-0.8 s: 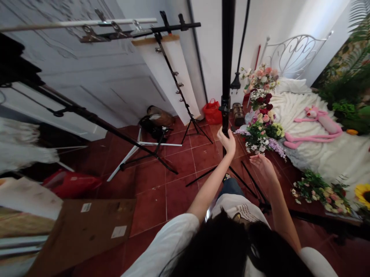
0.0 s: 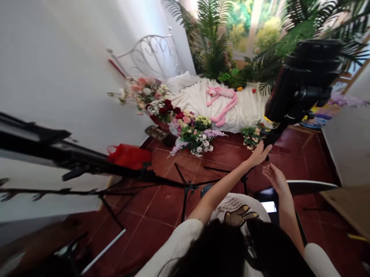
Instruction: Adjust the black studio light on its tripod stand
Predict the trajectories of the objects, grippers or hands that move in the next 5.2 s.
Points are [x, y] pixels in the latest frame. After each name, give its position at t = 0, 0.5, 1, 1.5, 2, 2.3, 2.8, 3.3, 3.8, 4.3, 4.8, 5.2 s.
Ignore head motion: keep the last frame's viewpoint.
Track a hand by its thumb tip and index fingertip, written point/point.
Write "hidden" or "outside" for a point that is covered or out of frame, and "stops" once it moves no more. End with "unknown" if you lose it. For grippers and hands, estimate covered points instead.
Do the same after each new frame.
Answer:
black studio light on telescoping stand: [301, 83] [301, 83] [301, 83] [301, 83] [301, 83] [299, 86] [280, 82] [318, 54] [316, 57] [315, 61] [317, 58] [317, 57]
left hand: [271, 145]/[272, 144] [271, 141]/[270, 148] [273, 141]/[271, 148] [272, 141]/[271, 149] [272, 142]/[271, 144] [271, 142]/[268, 138] [271, 145]/[270, 144] [271, 144]/[271, 145] [271, 144]/[270, 145] [272, 144]/[271, 148] stops
right hand: [269, 164]/[268, 167] [270, 157]/[261, 163] [271, 152]/[271, 167] [264, 160]/[272, 167] [265, 152]/[276, 144] [262, 136]/[270, 133] [264, 136]/[269, 134] [271, 117]/[277, 115] [275, 132]/[285, 127] [265, 164]/[269, 162] [267, 154]/[271, 164] [267, 152]/[270, 166]

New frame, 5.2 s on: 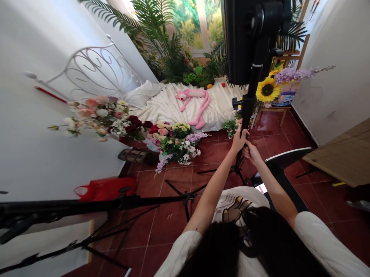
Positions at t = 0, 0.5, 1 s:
right hand: [243, 138]/[250, 149] [248, 137]/[250, 150] [245, 147]/[253, 147]

